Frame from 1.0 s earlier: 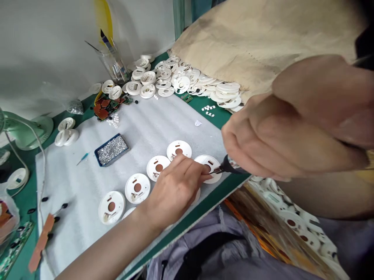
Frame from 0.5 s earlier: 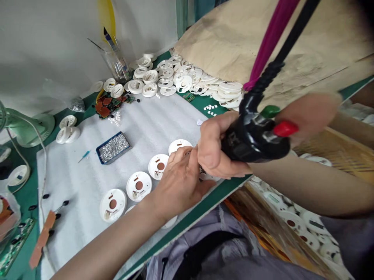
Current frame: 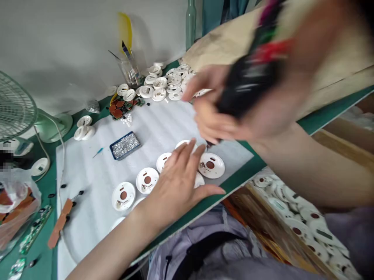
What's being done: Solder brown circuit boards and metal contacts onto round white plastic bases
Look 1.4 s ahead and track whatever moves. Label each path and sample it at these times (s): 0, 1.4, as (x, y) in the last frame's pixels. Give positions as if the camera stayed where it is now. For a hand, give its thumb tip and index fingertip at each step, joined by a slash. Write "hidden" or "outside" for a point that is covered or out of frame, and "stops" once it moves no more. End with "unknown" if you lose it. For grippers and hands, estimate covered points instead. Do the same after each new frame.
round white base with brown board: (123, 196) (113, 202)
round white base with brown board: (165, 163) (161, 170)
left hand: (217, 190)/(203, 152) (129, 202)/(120, 187)

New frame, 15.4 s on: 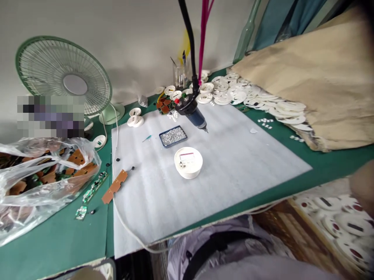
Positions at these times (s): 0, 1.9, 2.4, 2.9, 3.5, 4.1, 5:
stack of round white bases: (188, 163) (188, 163) (188, 163) (188, 163) (189, 170) (190, 170) (208, 153)

